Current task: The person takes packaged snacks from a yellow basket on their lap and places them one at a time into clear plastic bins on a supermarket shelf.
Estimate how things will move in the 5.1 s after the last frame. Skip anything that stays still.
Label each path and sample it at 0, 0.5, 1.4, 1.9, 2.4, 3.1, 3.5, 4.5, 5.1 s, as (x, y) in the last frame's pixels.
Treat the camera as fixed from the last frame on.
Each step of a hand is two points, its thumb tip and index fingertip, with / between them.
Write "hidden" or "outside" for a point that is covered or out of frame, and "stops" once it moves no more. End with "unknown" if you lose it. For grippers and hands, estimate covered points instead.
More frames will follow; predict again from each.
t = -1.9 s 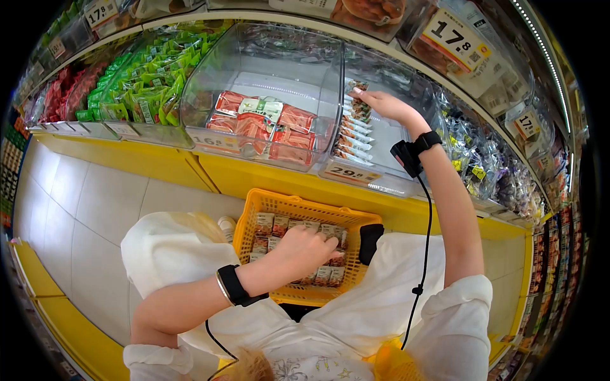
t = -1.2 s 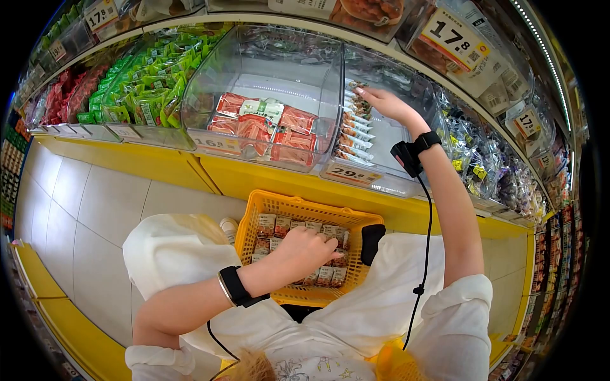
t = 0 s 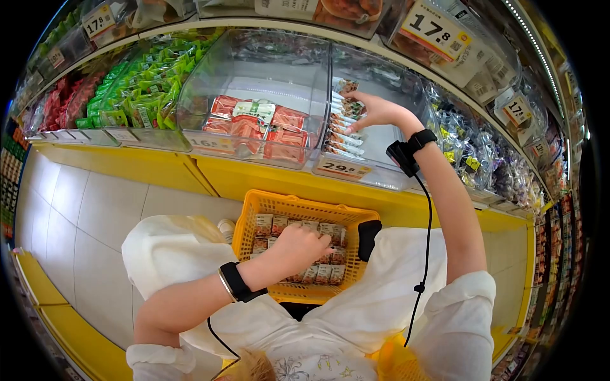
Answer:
white and orange snack packet: hidden hidden (276, 265) (335, 241) (370, 89) (344, 88) (345, 88) (348, 89) (350, 88)
left hand: (328, 250)/(315, 244) (324, 249)/(308, 243) (281, 278)/(281, 259) (337, 251)/(346, 233) (382, 90)/(379, 68) (336, 86)/(347, 90) (336, 93)/(350, 93) (367, 103)/(351, 97) (374, 100)/(351, 94)
right hand: (347, 129)/(343, 92) (343, 93)/(343, 89) (347, 113)/(343, 96) (355, 113)/(345, 97) (358, 120)/(347, 111) (356, 113)/(343, 103) (415, 151)/(404, 139) (409, 219)/(404, 202) (396, 219)/(394, 209)

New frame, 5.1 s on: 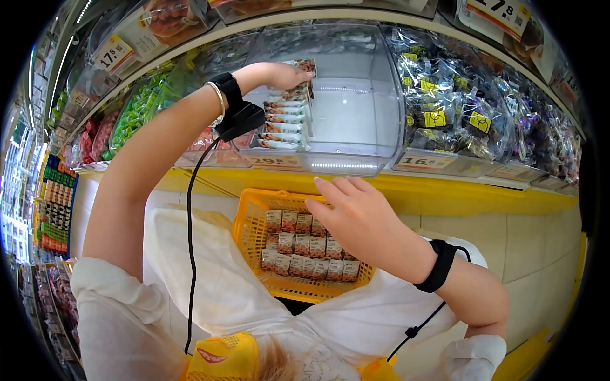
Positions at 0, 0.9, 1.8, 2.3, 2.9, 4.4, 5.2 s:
white and orange snack packet: hidden hidden (278, 261) (303, 255) (295, 76) (299, 66) (297, 65)
left hand: (318, 73)/(306, 74) (306, 77)/(318, 64) (280, 269)/(287, 251) (298, 257)/(300, 247) (232, 206)/(228, 181) (227, 246)/(235, 235) (233, 246)/(245, 235)
right hand: (332, 215)/(322, 203) (343, 218)/(335, 210) (340, 222)/(343, 216) (322, 233)/(316, 215) (296, 87)/(293, 69) (296, 75)/(294, 67) (281, 66)/(299, 70)

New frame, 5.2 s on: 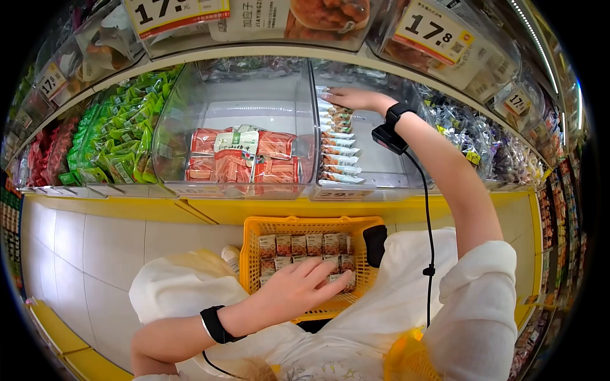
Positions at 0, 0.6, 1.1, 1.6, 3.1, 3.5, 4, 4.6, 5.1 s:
white and orange snack packet: hidden hidden hidden (275, 269) (363, 91) (350, 92) (341, 79) (333, 83) (327, 89)
left hand: (319, 286)/(348, 272) (319, 287)/(345, 270) (305, 276)/(326, 263) (283, 268)/(281, 264) (323, 235)/(338, 233) (337, 281)/(344, 277) unknown
right hand: (321, 93)/(327, 98) (328, 93)/(333, 94) (350, 101)/(351, 80) (420, 185)/(419, 155) (367, 103)/(375, 94) (357, 98)/(354, 85) (350, 85)/(346, 69) (335, 87)/(329, 68) (332, 93)/(323, 79)

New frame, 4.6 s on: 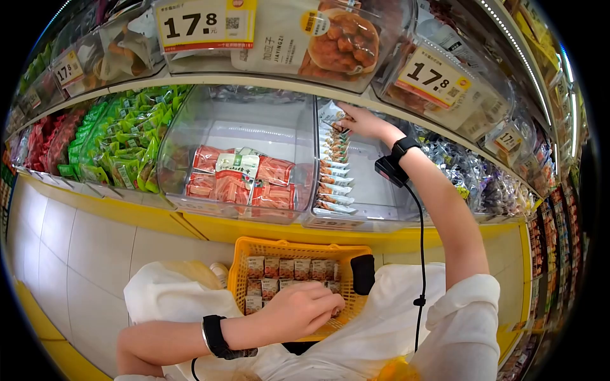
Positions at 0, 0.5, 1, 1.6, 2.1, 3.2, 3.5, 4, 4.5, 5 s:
right hand: (337, 119)/(333, 100) (333, 125)/(326, 110) (332, 127)/(331, 118) (334, 125)/(331, 112) (335, 120)/(329, 117) (339, 129)/(334, 137) (343, 141)/(342, 156) (351, 166)/(342, 181) (398, 238)/(401, 214) (396, 241)/(397, 214)

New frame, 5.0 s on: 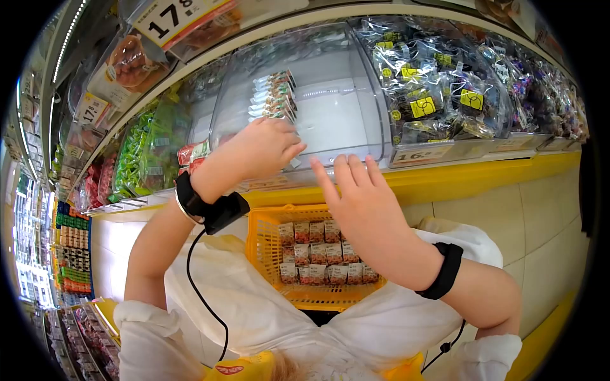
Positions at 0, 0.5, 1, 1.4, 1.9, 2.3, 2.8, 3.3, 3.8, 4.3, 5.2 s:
left hand: (295, 149)/(294, 142) (271, 79)/(283, 66) (267, 84)/(276, 70) (278, 77)/(277, 68) (269, 84)/(277, 74) (266, 84)/(276, 77) (264, 84)/(269, 79) (294, 149)/(300, 141) (286, 151)/(299, 125) (287, 165)/(295, 146) (320, 280)/(312, 275)
right hand: (340, 195)/(323, 158) (335, 195)/(322, 156) (330, 195)/(320, 156) (332, 194)/(319, 154) (327, 183)/(326, 163) (327, 175)/(327, 172) (327, 174)/(327, 176) (331, 172)/(330, 177) (335, 172)/(332, 170) (333, 172)/(330, 168) (330, 160)/(340, 156)

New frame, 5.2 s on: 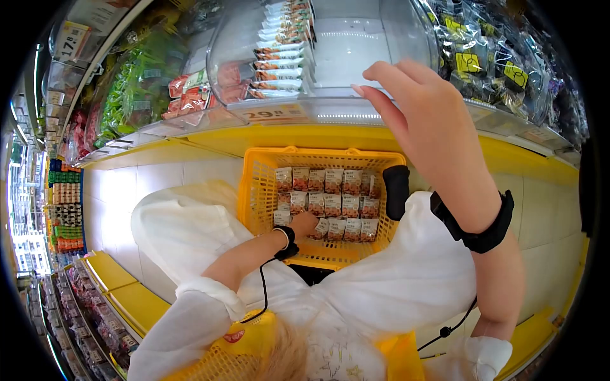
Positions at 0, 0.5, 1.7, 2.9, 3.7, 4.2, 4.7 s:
white and orange snack packet: (313, 228) (335, 233) (326, 105) (323, 112) (323, 112) hidden hidden
white and orange snack packet: hidden hidden (348, 240) (334, 230) (319, 36) (339, 90) (334, 101)
left hand: (317, 235)/(309, 228) (331, 234)/(336, 218) (337, 92)/(334, 90) (347, 234)/(333, 236) (309, 54)/(304, 27) (315, 88)/(329, 80) (328, 109)/(326, 99)
right hand: (372, 90)/(385, 87) (378, 81)/(387, 83) (384, 81)/(381, 75) (337, 96)/(358, 104) (353, 107)/(364, 111) (367, 72)/(361, 57) (346, 89)/(363, 101)

